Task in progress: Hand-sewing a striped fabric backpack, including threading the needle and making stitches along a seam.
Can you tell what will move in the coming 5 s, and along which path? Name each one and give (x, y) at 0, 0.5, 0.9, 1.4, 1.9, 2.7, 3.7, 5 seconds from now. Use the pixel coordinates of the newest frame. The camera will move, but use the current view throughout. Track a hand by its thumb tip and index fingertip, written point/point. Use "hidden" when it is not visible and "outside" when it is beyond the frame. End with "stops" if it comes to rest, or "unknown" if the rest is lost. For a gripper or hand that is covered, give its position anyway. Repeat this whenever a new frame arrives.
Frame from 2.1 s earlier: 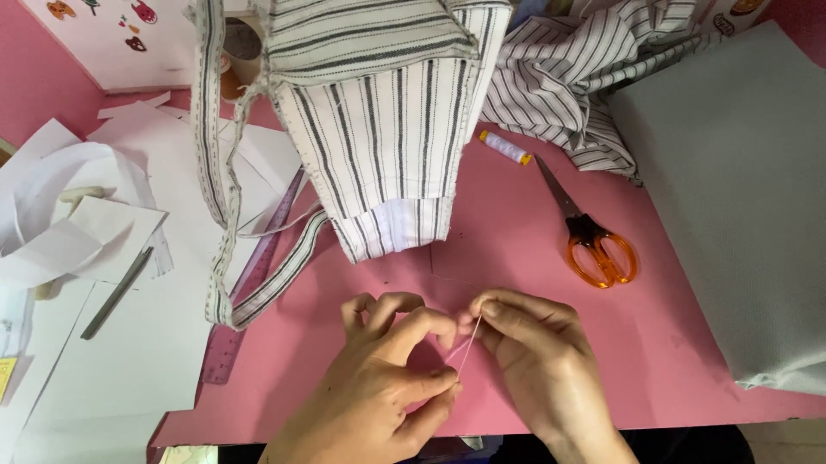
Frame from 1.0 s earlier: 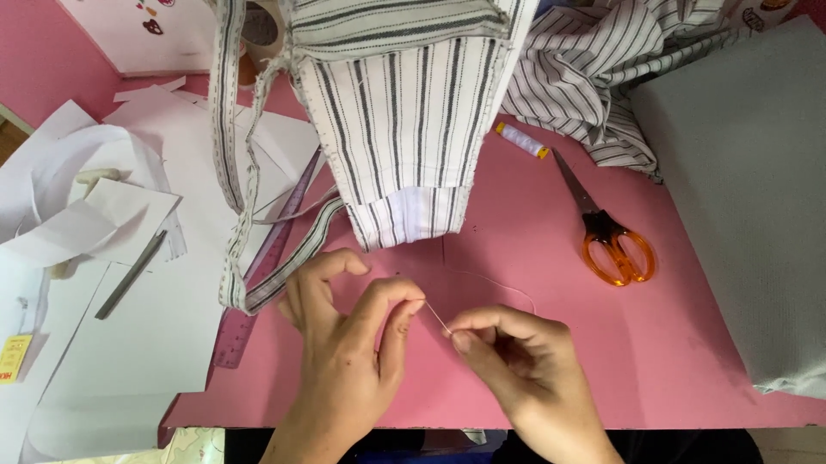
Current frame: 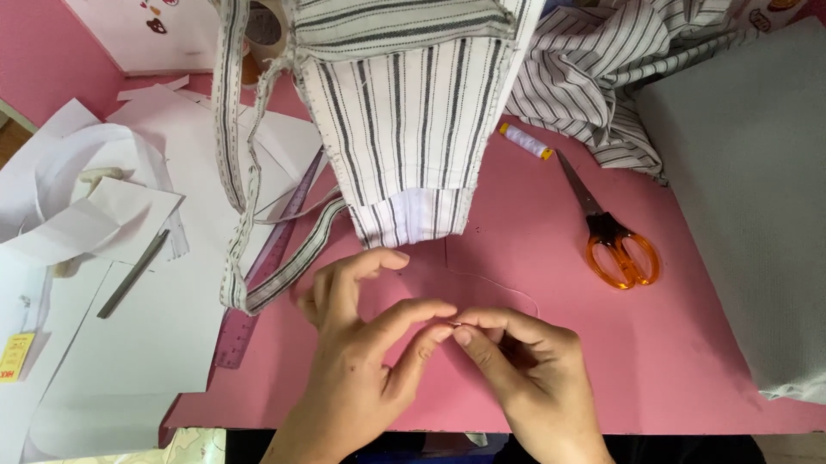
left hand: (445, 323)/(446, 306) (445, 337)/(441, 307) (438, 320)/(456, 311) (431, 320)/(435, 316) (441, 327)/(448, 322) (450, 323)/(451, 318) (423, 334)/(422, 298) (471, 335)/(474, 339)
right hand: (458, 335)/(447, 322) (461, 333)/(453, 321) (461, 328)/(447, 316) (462, 328)/(454, 319) (467, 325)/(456, 340) (468, 320)/(452, 325) (459, 337)/(445, 326) (469, 337)/(454, 317)

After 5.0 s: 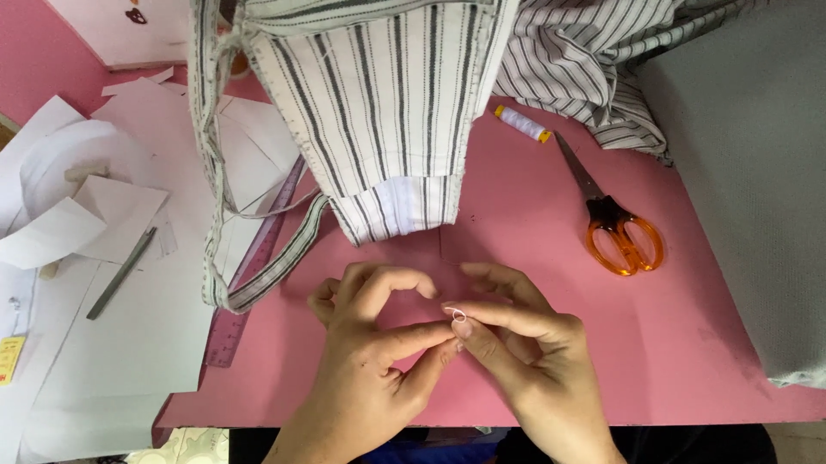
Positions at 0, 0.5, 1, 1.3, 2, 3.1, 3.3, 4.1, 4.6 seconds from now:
needle with white thread: (458, 317) (464, 317) (466, 315) (468, 314) (478, 315) (458, 327) (455, 323) (455, 329) (449, 319)
left hand: (462, 329)/(465, 333) (461, 340)/(467, 347) (459, 342)/(465, 339) (459, 342)/(465, 339) (465, 341)/(472, 339) (431, 315)/(440, 296) (437, 314)/(445, 298) (415, 312)/(422, 314) (427, 316)/(430, 317)
right hand: (460, 330)/(444, 310) (461, 328)/(446, 311) (463, 327)/(448, 309) (466, 325)/(451, 305) (484, 315)/(472, 298) (464, 327)/(473, 262) (461, 332)/(464, 272) (466, 332)/(484, 321) (465, 330)/(482, 326)

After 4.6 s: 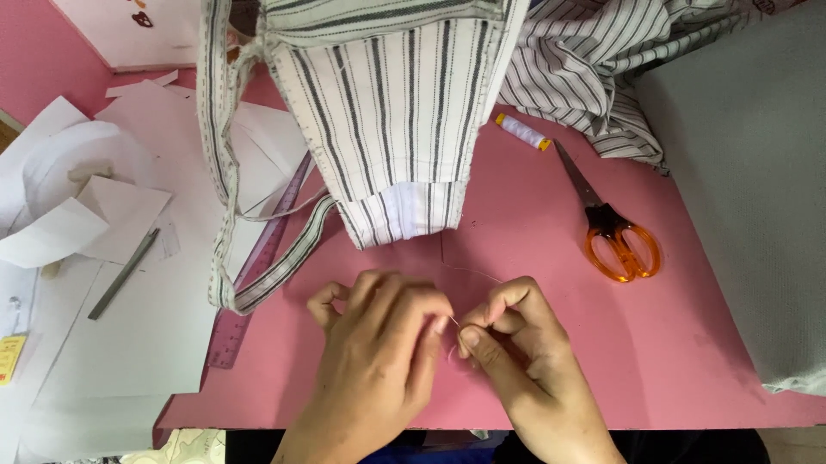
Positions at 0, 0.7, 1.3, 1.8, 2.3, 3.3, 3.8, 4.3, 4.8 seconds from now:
striped fabric backpack: (390, 95) (390, 95) (390, 95) (390, 95) (390, 95) outside outside stops
needle with white thread: (456, 325) (372, 380) (430, 344) (512, 342) (670, 84) outside (514, 35) (508, 60) (508, 68)
left hand: (434, 322)/(437, 323) (101, 389)/(130, 391) outside (291, 450)/(294, 459) unknown
right hand: (470, 336)/(488, 332) (538, 367)/(505, 358) (641, 272)/(607, 260) outside (677, 145)/(667, 101) outside (537, 49)/(510, 64) (525, 88)/(505, 63) (519, 86)/(491, 72)

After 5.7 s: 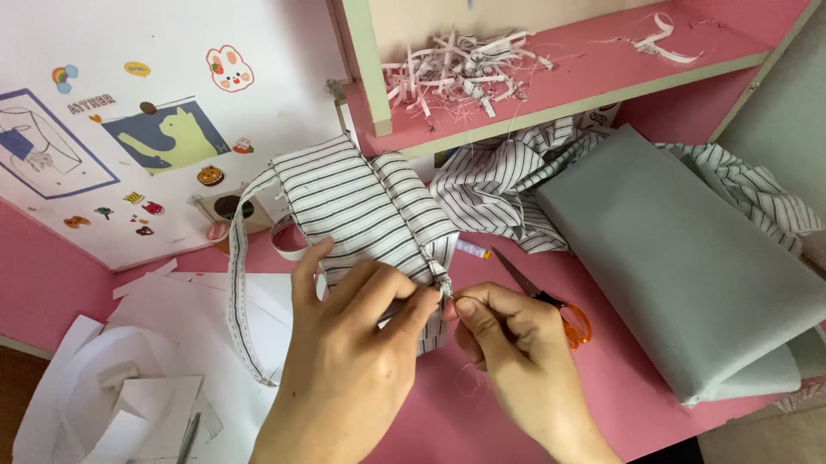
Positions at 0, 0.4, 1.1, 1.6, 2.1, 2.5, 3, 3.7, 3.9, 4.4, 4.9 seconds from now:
striped fabric backpack: (370, 236) (371, 233) (373, 231) (379, 237) (375, 242) (363, 248) (359, 252) (354, 249) stops
needle with white thread: (454, 307) (455, 303) (464, 301) (480, 303) (463, 335) (463, 335) (463, 335) (445, 330) stops
orange-handled scissors: (547, 303) (547, 303) (547, 303) (547, 303) (547, 303) (525, 296) (554, 312) (524, 266) (521, 266) stops
left hand: (399, 296)/(430, 303) (413, 295)/(444, 297) (415, 285)/(444, 295) (446, 298)/(468, 303) (424, 303)/(443, 318) (404, 306)/(409, 317) (404, 307)/(408, 312) (395, 311)/(401, 304) stops
right hand: (462, 302)/(445, 321) (461, 301)/(446, 327) (471, 307)/(456, 322) (484, 312)/(475, 335) (539, 271)/(531, 256) (509, 283)/(515, 287) (517, 294)/(512, 285) (452, 360)/(415, 272) (452, 358)/(418, 279) (446, 352)/(419, 275) (448, 354)/(424, 275)

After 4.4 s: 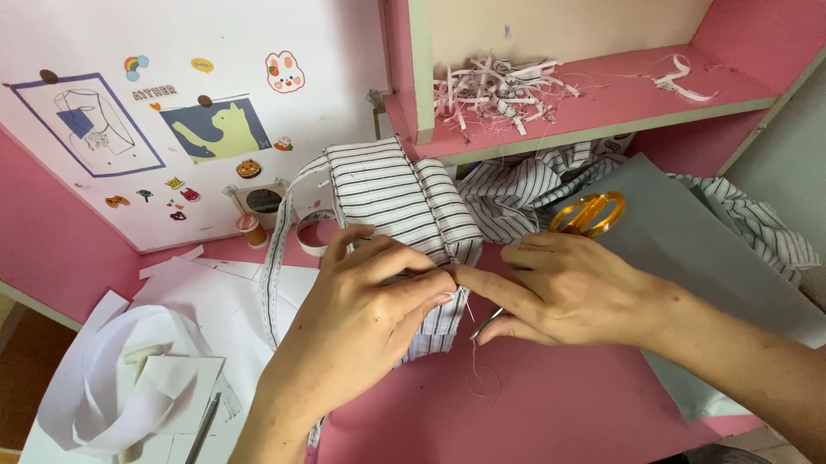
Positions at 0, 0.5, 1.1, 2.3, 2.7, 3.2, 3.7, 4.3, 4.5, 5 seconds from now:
striped fabric backpack: (404, 238) (404, 237) (406, 237) (408, 238) (418, 248) (420, 264) (434, 354) (443, 373) (441, 375) (455, 379)
needle with white thread: (472, 322) (473, 321) (473, 323) (475, 326) (475, 326) (481, 337) (513, 419) (505, 443) (502, 447) (498, 446)
orange-handled scissors: (549, 262) (547, 264) (552, 277) (549, 275) (588, 322) (609, 359) stops
left hand: (442, 290)/(452, 287) (440, 289)/(451, 288) (443, 287)/(451, 288) (441, 286)/(449, 290) (459, 301)/(458, 279) (365, 210)/(359, 294) (448, 408)/(415, 447) outside outside outside
right hand: (476, 339)/(459, 266) (478, 341)/(463, 267) (476, 346)/(468, 267) (485, 367)/(473, 256) (509, 332)/(516, 325) (489, 331)/(486, 328) (514, 437)/(511, 425) (523, 458)/(505, 449) (510, 461)/(500, 457) (505, 457)/(498, 455)

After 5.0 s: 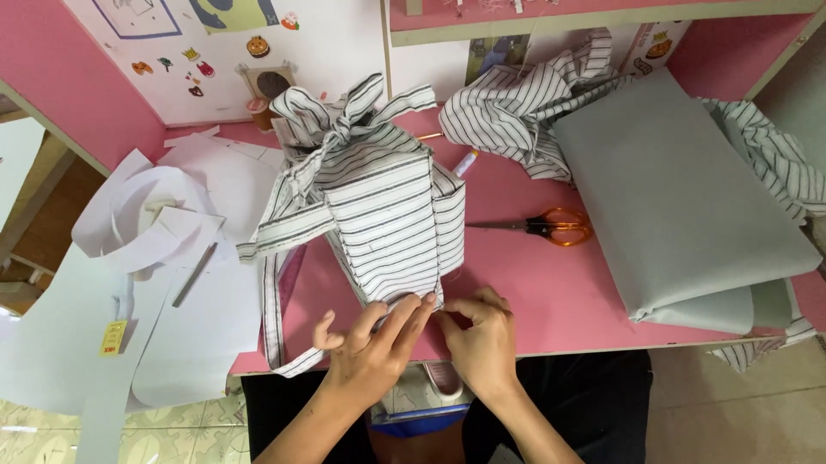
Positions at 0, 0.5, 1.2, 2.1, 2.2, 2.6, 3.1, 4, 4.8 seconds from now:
striped fabric backpack: (391, 219) (388, 219) (392, 216) (385, 212) (386, 213) (381, 217) (370, 204) (366, 103) (369, 85)
needle with white thread: (440, 309) (440, 311) (441, 307) (437, 301) (434, 300) (423, 298) (424, 296) (528, 153) (627, 185)
left hand: (418, 314)/(430, 296) (431, 323)/(429, 309) (408, 300)/(428, 302) (404, 307)/(424, 304) (396, 307)/(420, 304) (395, 308)/(416, 307) (385, 304)/(412, 307) (365, 207)/(386, 214) (374, 158)/(379, 131)
right hand: (439, 312)/(433, 309) (443, 313)/(433, 309) (443, 307)/(434, 306) (444, 305)/(438, 299) (444, 298)/(443, 291) (427, 300)/(423, 297) (430, 296)/(424, 296) (601, 108)/(595, 116) outside

